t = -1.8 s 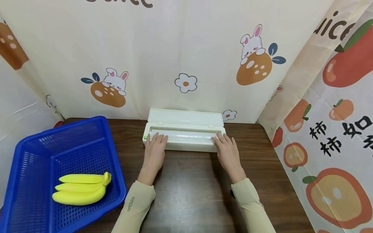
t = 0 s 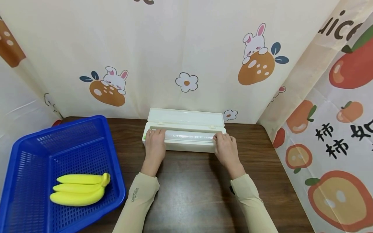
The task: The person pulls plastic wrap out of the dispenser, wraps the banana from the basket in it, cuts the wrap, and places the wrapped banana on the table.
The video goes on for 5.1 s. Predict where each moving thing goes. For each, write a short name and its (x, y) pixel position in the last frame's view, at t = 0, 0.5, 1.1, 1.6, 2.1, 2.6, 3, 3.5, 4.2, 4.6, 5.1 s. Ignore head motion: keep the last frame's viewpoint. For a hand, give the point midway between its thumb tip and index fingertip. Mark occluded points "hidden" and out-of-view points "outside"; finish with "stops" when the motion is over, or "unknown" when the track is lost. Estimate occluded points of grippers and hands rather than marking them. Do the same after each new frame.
left hand: (162, 136) (160, 134) (159, 132) (157, 138) (157, 137) (156, 137) (156, 136) (156, 135) (155, 133) stops
right hand: (215, 139) (214, 139) (214, 138) (216, 138) (217, 138) (218, 138) (219, 138) (221, 137) (223, 136) (224, 135) (226, 133)

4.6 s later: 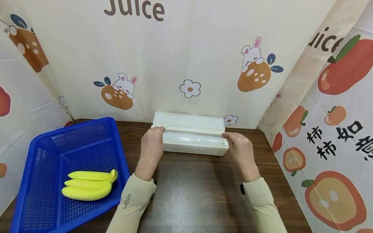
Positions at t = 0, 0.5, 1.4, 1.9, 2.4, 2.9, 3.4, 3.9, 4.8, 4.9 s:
left hand: (161, 133) (161, 131) (160, 128) (160, 128) (160, 126) (159, 124) (159, 122) (158, 120) stops
right hand: (225, 136) (226, 134) (229, 132) (231, 131) (233, 130) (235, 128) (238, 127) (240, 126) (244, 124) (245, 125)

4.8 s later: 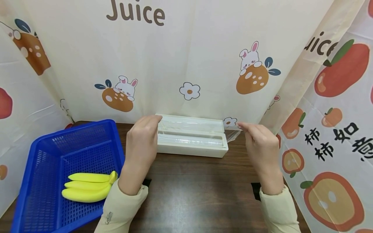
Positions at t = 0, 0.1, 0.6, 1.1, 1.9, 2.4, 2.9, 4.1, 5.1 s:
clear plastic wrap: (195, 131) (195, 132) (194, 146) (192, 165) (188, 181) (187, 179) (188, 181) (187, 185) (186, 184)
left hand: (157, 120) (156, 121) (153, 146) (150, 178) (147, 207) (152, 211) (152, 214) (157, 220) (126, 175)
right hand: (242, 125) (243, 127) (247, 153) (243, 186) (226, 215) (220, 216) (216, 217) (217, 216) (226, 163)

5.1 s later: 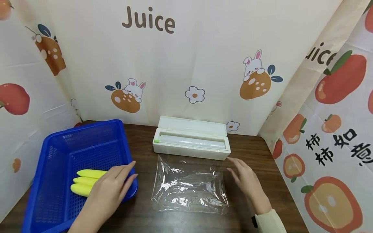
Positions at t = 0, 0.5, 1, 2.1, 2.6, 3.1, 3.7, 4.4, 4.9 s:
left hand: (135, 170) (119, 165) (111, 164) (112, 158) (112, 168) (107, 175) (107, 177) (108, 172) (106, 172)
right hand: (229, 165) (228, 153) (226, 149) stops

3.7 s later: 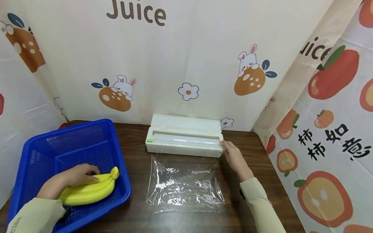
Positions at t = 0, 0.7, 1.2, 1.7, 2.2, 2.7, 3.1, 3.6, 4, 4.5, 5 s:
bunch of yellow bananas: (90, 187) (90, 185) (90, 185) (89, 184) (89, 182) (92, 176) (98, 171) (117, 165) (137, 164) (156, 164) (171, 167)

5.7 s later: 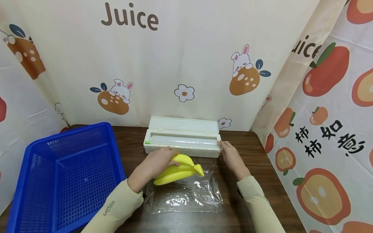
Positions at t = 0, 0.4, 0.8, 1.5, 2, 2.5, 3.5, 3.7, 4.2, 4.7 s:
bunch of yellow bananas: (175, 169) (180, 175) (181, 180) stops
left hand: (179, 163) (184, 169) (186, 175) (189, 175) (188, 173) (184, 172) (165, 193) (160, 200) (151, 211) (144, 216)
right hand: (220, 146) (219, 146) (219, 146) (219, 146) (219, 147) (219, 147) (219, 178) (218, 188) (218, 206) (219, 211)

